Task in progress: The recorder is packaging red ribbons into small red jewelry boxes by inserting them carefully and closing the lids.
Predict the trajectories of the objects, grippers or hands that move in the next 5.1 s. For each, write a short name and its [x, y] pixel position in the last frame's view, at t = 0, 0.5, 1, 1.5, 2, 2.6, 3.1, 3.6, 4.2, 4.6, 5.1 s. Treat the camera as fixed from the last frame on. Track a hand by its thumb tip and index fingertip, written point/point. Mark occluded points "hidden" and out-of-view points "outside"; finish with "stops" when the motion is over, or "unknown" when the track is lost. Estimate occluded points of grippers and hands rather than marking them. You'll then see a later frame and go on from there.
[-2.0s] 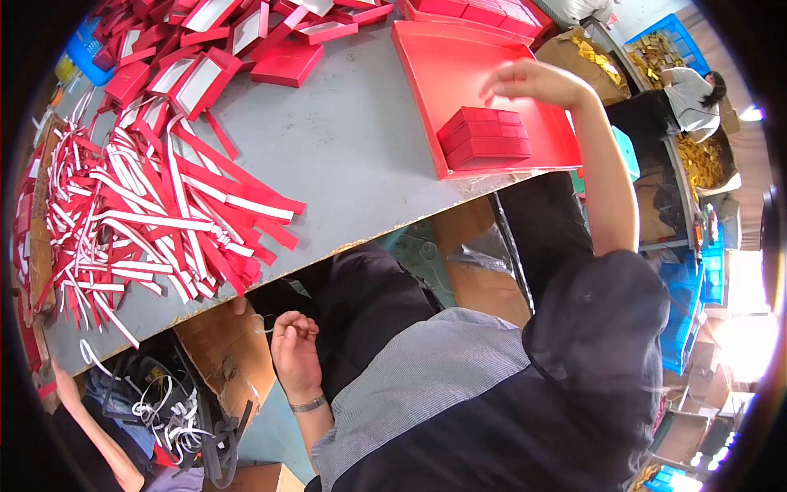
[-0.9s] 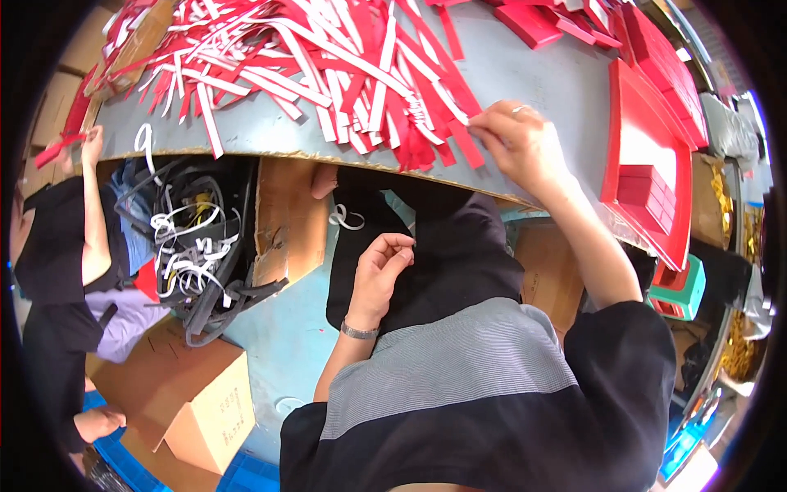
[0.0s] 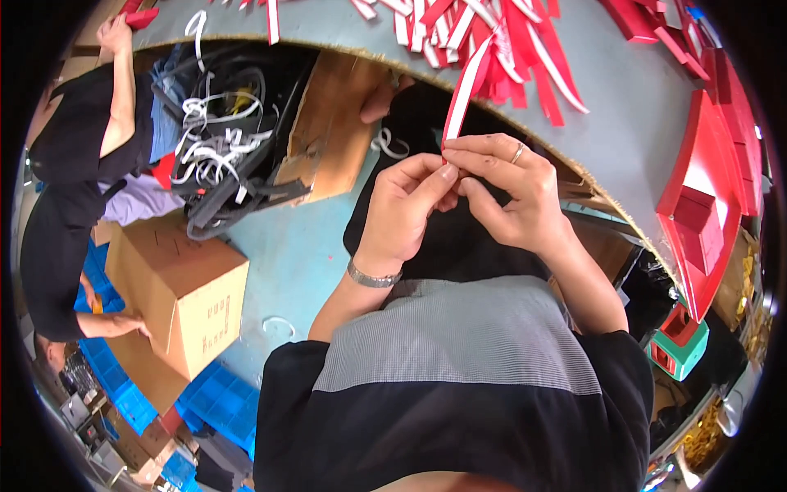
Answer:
red box lid with white lining: [630, 18] [630, 18] [630, 18] [630, 18] [630, 18] [630, 18] [630, 18] [630, 18] [630, 18] [635, 20] [638, 104]
red adhesive ribbon strip: [464, 96] [438, 123] [440, 126] [437, 133] [415, 144] [425, 139] [223, 285] [232, 283] [573, 171] [519, 192] [546, 189]
white backing strip: [465, 96] [440, 122] [442, 125] [439, 132] [418, 142] [428, 137] [394, 179] [400, 167] hidden hidden hidden
left hand: [447, 169]/[458, 173] [415, 214]/[418, 207] [431, 217]/[431, 212] [424, 229]/[421, 227] [393, 238]/[391, 233] [409, 245]/[408, 238] [129, 438]/[113, 417] [184, 384]/[189, 365] [592, 152]/[584, 157] [633, 46]/[622, 7] [614, 105]/[651, 72]
right hand: [469, 175]/[455, 156] [437, 207]/[428, 199] [449, 216]/[442, 203] [445, 223]/[452, 220] [432, 230]/[429, 220] [435, 230]/[431, 222] [450, 151]/[450, 145] [426, 152]/[414, 144] [540, 177]/[569, 155] [522, 207]/[540, 198] [544, 216]/[558, 209]

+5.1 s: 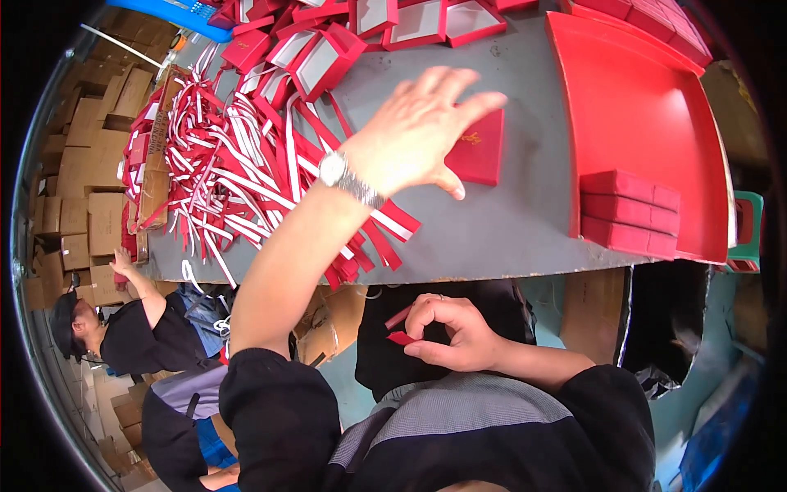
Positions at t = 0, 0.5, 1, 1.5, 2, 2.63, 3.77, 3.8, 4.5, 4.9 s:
red box lid with white lining: [475, 145] [344, 322] [363, 392] [368, 389] [370, 390] [331, 385] [330, 401] [330, 400] [334, 400] [328, 371]
red adhesive ribbon strip: [400, 332] [411, 359] [364, 385] [380, 382] [387, 382] [356, 368] [350, 382] [351, 381] [351, 379] [345, 365]
left hand: [453, 175]/[462, 93] [342, 320]/[313, 310] [361, 394]/[366, 393] [364, 387]/[371, 387] [375, 390]/[375, 390] [343, 390]/[338, 394] [309, 422]/[314, 419] [306, 424]/[312, 420] [299, 425]/[308, 418] [314, 384]/[305, 362]
right hand: [409, 352]/[419, 339] [421, 368]/[428, 354] [369, 386]/[379, 377] [383, 387]/[392, 376] [387, 388]/[395, 375] [366, 354]/[354, 343] [366, 359]/[366, 354] [368, 357]/[373, 353] [359, 366]/[364, 361] [350, 364]/[360, 362]

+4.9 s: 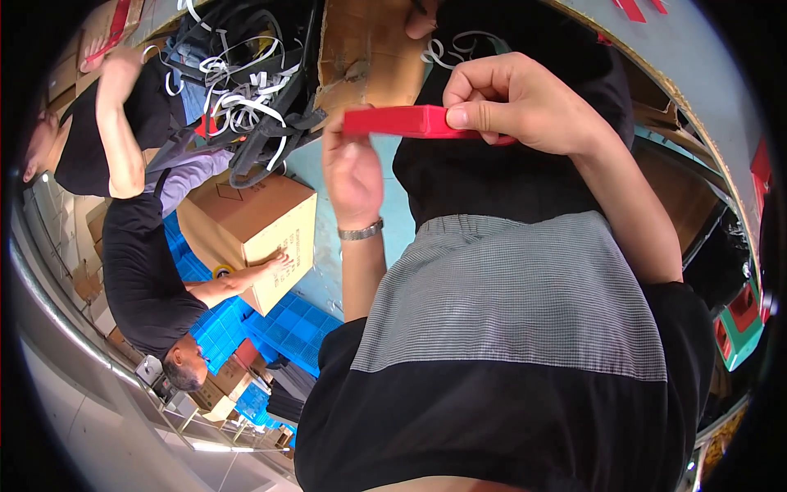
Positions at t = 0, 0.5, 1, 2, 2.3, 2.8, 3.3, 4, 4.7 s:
red box lid with white lining: [393, 122] [411, 123] [412, 132] [429, 123] [438, 130] [435, 120] [443, 132] [452, 120] [760, 242]
red adhesive ribbon strip: [428, 122] [457, 104] [475, 110] [468, 115] [469, 123] [470, 117] [454, 135] [452, 122] [743, 272]
left hand: [350, 143]/[343, 103] [425, 141]/[392, 116] [395, 159]/[372, 122] [390, 138]/[391, 147] [390, 141]/[392, 149] [392, 136]/[395, 145] [388, 142]/[392, 152] [370, 121]/[398, 108] [531, 199]/[522, 85]
right hand: [450, 118]/[464, 124] [506, 91]/[510, 77] [508, 95]/[516, 105] [520, 99]/[531, 105] [510, 104]/[525, 115] [526, 97]/[542, 108] [493, 114]/[511, 122] [494, 120]/[494, 123] unknown

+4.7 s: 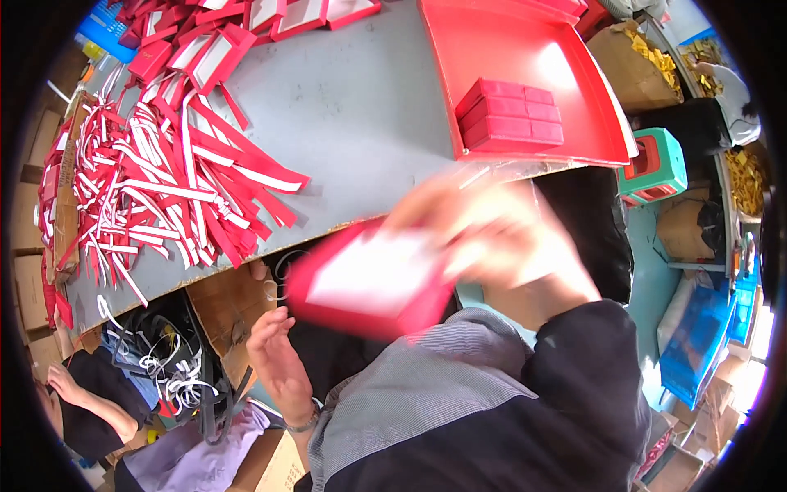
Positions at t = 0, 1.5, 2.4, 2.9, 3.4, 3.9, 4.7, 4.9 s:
red adhesive ribbon strip: hidden [249, 289] [256, 294] [271, 302] [276, 305] [290, 302] [274, 433] [179, 436]
white backing strip: hidden [249, 288] [250, 281] [259, 279] [265, 290] [278, 284] [464, 236] [474, 248]
left hand: [295, 377]/[271, 323] [288, 337]/[295, 333] [301, 336]/[304, 334] [307, 342]/[303, 341] [317, 351]/[315, 350] [326, 355]/[323, 354] outside outside
right hand: [442, 278]/[437, 247] [303, 335]/[276, 336] [311, 328]/[302, 328] [309, 337]/[310, 332] [326, 343]/[319, 337] [336, 344]/[335, 339] [487, 224]/[489, 217] [484, 232]/[478, 228]

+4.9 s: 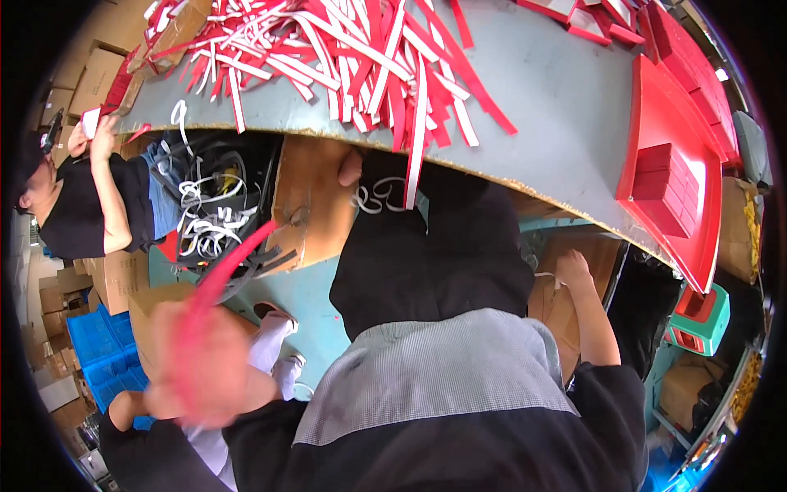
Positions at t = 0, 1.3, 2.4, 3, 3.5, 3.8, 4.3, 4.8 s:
red adhesive ribbon strip: [215, 283] [492, 204] [396, 222] [392, 285] [392, 287] [389, 285] [373, 254] [349, 273]
red box lid with gold lettering: hidden [388, 132] [362, 280] [370, 296] [370, 298] [366, 296] [315, 286] [326, 285]
left hand: [157, 399]/[166, 394] [316, 125]/[351, 107] [371, 298]/[364, 269] [386, 305]/[375, 282] [386, 306]/[376, 284] [380, 299]/[373, 283] [309, 287]/[301, 283] [285, 293]/[274, 291]
right hand: [563, 270]/[559, 264] [495, 226]/[500, 223] [411, 239]/[415, 235] [401, 284]/[419, 274] [401, 287]/[421, 273] [402, 284]/[421, 271] [407, 238]/[432, 241] [376, 263]/[396, 272]

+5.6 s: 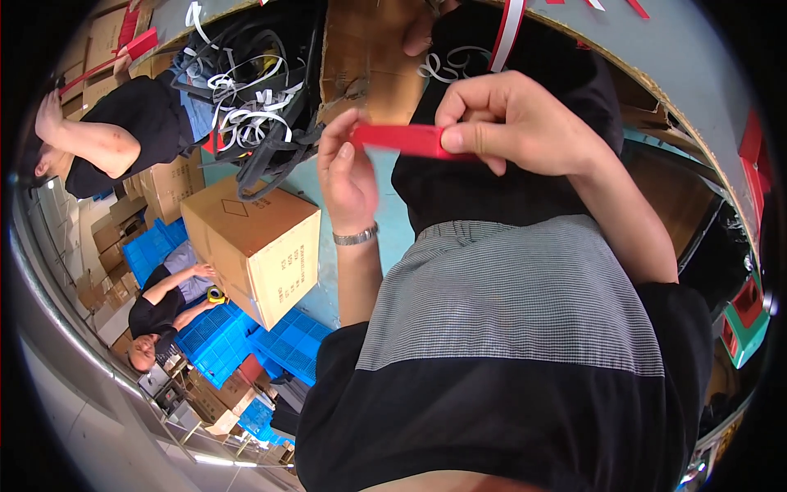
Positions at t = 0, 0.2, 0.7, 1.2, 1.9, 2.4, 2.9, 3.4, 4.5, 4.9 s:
red adhesive ribbon strip: [424, 140] [426, 139] [450, 120] [447, 127] [412, 115] [396, 117] [391, 110] [454, 107] [445, 117] [450, 118]
red box lid with gold lettering: [400, 139] [422, 137] [387, 144] [370, 146] [352, 133] [357, 122] [378, 112] [452, 102] [446, 111] [448, 109]
left hand: [323, 155]/[336, 115] [454, 170]/[425, 108] [349, 165]/[344, 131] [322, 178]/[325, 140] [266, 164]/[292, 132] [276, 140]/[295, 112] [322, 124]/[339, 96] [450, 129]/[422, 116] [451, 129]/[432, 121] [452, 135]/[436, 119]
right hand: [443, 144]/[449, 144] [443, 144]/[449, 136] [519, 101]/[541, 116] [503, 116]/[521, 130] [473, 119]/[471, 118] [448, 120]/[426, 90] [440, 111]/[434, 112] [482, 103]/[486, 73] [474, 101]/[467, 90] [472, 130]/[476, 127]

